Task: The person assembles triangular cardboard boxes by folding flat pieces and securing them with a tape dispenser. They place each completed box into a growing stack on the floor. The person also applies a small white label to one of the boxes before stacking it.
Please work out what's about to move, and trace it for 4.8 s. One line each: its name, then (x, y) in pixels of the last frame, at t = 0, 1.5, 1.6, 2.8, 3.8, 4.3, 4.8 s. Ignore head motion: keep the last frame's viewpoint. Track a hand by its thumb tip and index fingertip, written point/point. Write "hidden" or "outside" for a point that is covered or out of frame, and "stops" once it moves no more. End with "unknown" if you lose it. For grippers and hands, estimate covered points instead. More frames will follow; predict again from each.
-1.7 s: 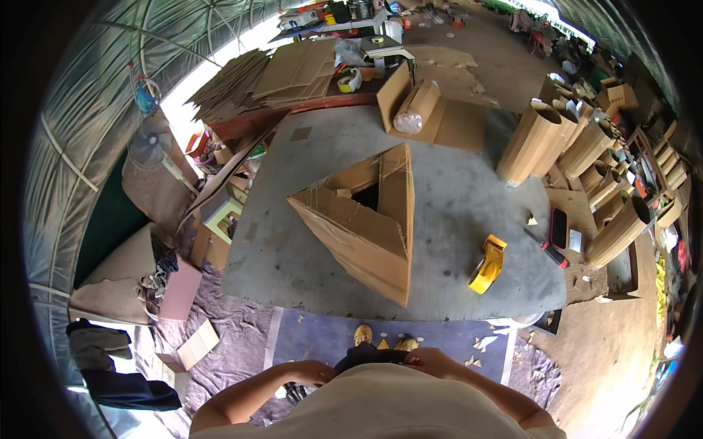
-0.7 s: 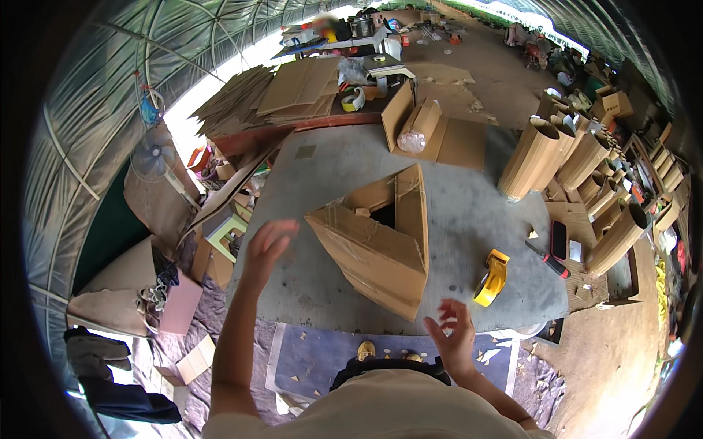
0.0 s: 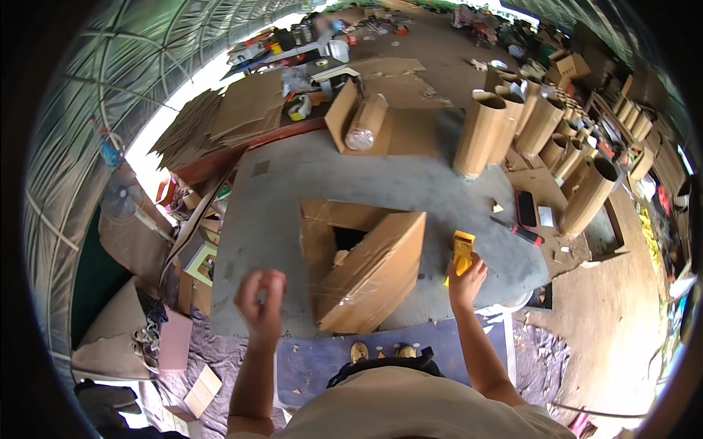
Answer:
triangular cardboard box: (360, 263) (360, 263) (360, 263) (360, 263) (360, 263) (347, 280) (354, 277)
yellow tape dispenser: (461, 256) (435, 235) (434, 236) (412, 257) (407, 252) (397, 248) (407, 292)
left hand: (280, 282)/(282, 275) (394, 187)/(419, 190) (393, 189)/(419, 191) (371, 172)/(370, 167) (393, 178)/(397, 202) (420, 209)/(407, 231) (409, 221)/(408, 209)
right hand: (452, 265)/(473, 254) (442, 293)/(478, 248) (442, 295)/(478, 251) (425, 309)/(425, 251) (427, 302)/(415, 238) (431, 289)/(417, 234) (425, 326)/(426, 279)

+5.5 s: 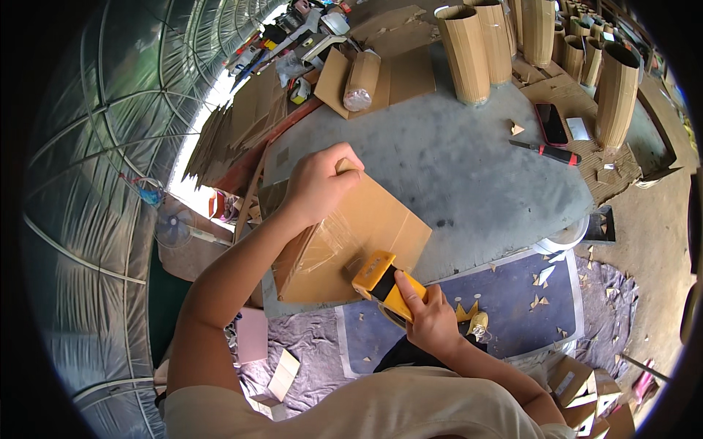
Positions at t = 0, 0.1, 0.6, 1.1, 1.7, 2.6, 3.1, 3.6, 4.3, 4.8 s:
triangular cardboard box: (349, 236) (351, 236) (331, 242) (328, 248) (306, 223) (306, 213) (306, 213) (305, 228) (302, 231) (288, 232)
yellow tape dispenser: (388, 288) (385, 287) (372, 263) (428, 318) (477, 290) (332, 294) (320, 254) (322, 243) (335, 281) (325, 256)
left hand: (355, 175)/(354, 172) (357, 174)/(356, 171) (365, 164)/(363, 160) (348, 166)/(354, 145) (276, 188)/(274, 221) (269, 132)/(277, 131) (359, 159)/(362, 159) (370, 177)/(363, 160) (337, 178)/(323, 164) (339, 178)/(331, 166)
right hand: (413, 313)/(397, 274) (414, 311)/(395, 274) (407, 285)/(384, 245) (432, 319)/(426, 306) (453, 340)/(508, 271) (323, 335)/(294, 301) (310, 307)/(289, 251) (324, 298)/(301, 242) (341, 313)/(336, 280) (330, 288)/(340, 274)

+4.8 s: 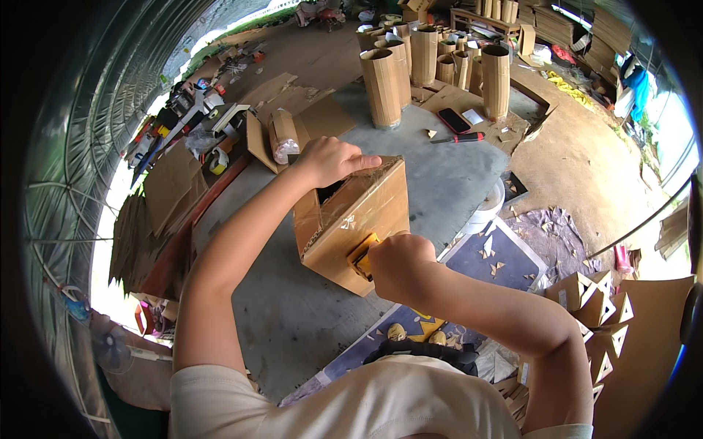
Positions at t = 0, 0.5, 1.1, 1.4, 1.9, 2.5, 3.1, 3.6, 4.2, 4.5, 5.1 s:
triangular cardboard box: (351, 219) (347, 203) (311, 227) (310, 237) (322, 227) (299, 228) (442, 191) (491, 210) (482, 221) (412, 223) (392, 234)
yellow tape dispenser: (366, 257) (457, 204) (443, 167) stops
left hand: (378, 162)/(347, 168) (355, 140)/(326, 163) (270, 179)/(289, 178) (257, 197)/(280, 185) (269, 238)/(290, 227) (247, 263)/(251, 230) (344, 271)/(368, 262) (360, 246)/(383, 227) (395, 264)/(368, 241) (333, 287)/(314, 268) (315, 298)/(312, 295)
right hand: (391, 279)/(387, 267) (458, 213)/(465, 191) (312, 161)/(298, 169) (309, 172)/(291, 188) (341, 187)/(335, 197) (317, 243)/(299, 204) (475, 244)/(489, 168) (619, 216)/(601, 200) (582, 192)/(559, 187) (530, 221)/(516, 193) (501, 226)/(486, 215)

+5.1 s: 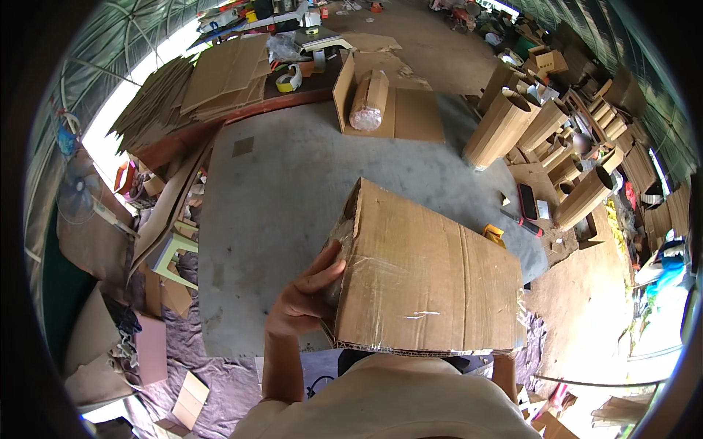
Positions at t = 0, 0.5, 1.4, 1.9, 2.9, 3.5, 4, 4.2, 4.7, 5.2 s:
triangular cardboard box: (423, 280) (398, 275) (354, 279) (384, 270) (384, 270) (383, 280) (380, 272) (369, 246) (348, 210) (365, 239)
yellow tape dispenser: (493, 235) (493, 235) (493, 235) (498, 258) (451, 292) (438, 284) (432, 291) (440, 301) (408, 237) (427, 272)
left hand: (334, 328)/(333, 324) (274, 281)/(273, 265) (287, 309)/(279, 293) (419, 231)/(420, 238) (413, 220)/(409, 215) (453, 250)/(434, 245) (435, 234)/(415, 234) (412, 189)/(392, 197) (391, 166)/(380, 161) (430, 224)/(408, 215)
right hand: (511, 329)/(503, 308) (512, 340)/(500, 304) (465, 252)/(475, 233) (503, 290)/(511, 256) (457, 329)/(462, 295) (442, 317)/(448, 285) (428, 325)/(442, 293) (444, 332)/(452, 304) (421, 266)/(423, 232) (440, 298)/(441, 269)

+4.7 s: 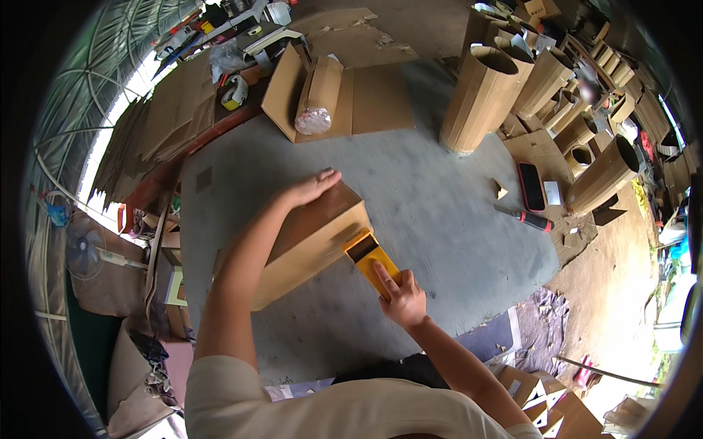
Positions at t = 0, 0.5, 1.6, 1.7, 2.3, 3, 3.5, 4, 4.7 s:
triangular cardboard box: (302, 239) (314, 281) (287, 249) (285, 251) (288, 253) (295, 277) (306, 279) (402, 321) (542, 427)
yellow tape dispenser: (372, 262) (399, 303) (356, 239) (354, 241) (346, 237) (464, 242) (497, 229) stops
left hand: (342, 180)/(336, 171) (390, 252)/(368, 238) (342, 204)/(324, 196) (340, 207)/(322, 202) (337, 206)/(314, 205) (375, 228)/(355, 220) (240, 292)/(247, 292) (299, 319)/(296, 297) (479, 374)/(484, 365)
right hand: (388, 296)/(381, 264) (412, 332)/(405, 306) (374, 277)/(363, 242) (372, 279)/(362, 243) (348, 269)/(347, 246) (437, 275)/(440, 234) (382, 222)/(379, 221) (452, 355)/(466, 336) (528, 426)/(533, 430)

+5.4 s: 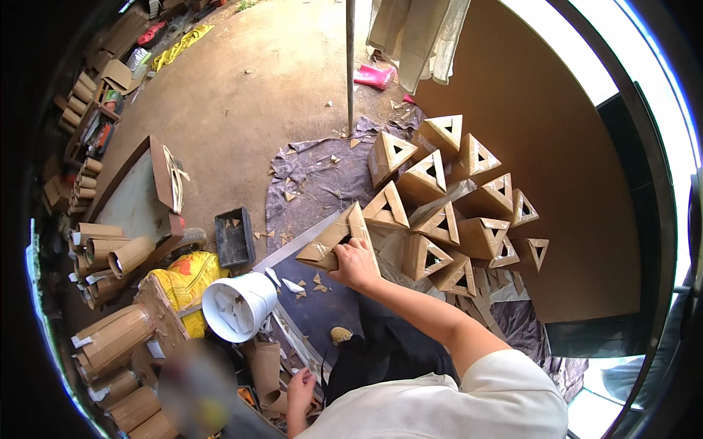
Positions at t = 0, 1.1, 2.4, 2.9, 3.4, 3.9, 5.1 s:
triangular cardboard box: (343, 244) (358, 177) stops
left hand: (314, 377)/(307, 369) (343, 347)/(343, 349) unknown
right hand: (332, 273)/(340, 257) (355, 213)/(354, 208) (387, 376)/(390, 369) (427, 380)/(430, 374) (453, 376)/(452, 371) (405, 409)/(403, 402) (276, 422)/(274, 417)

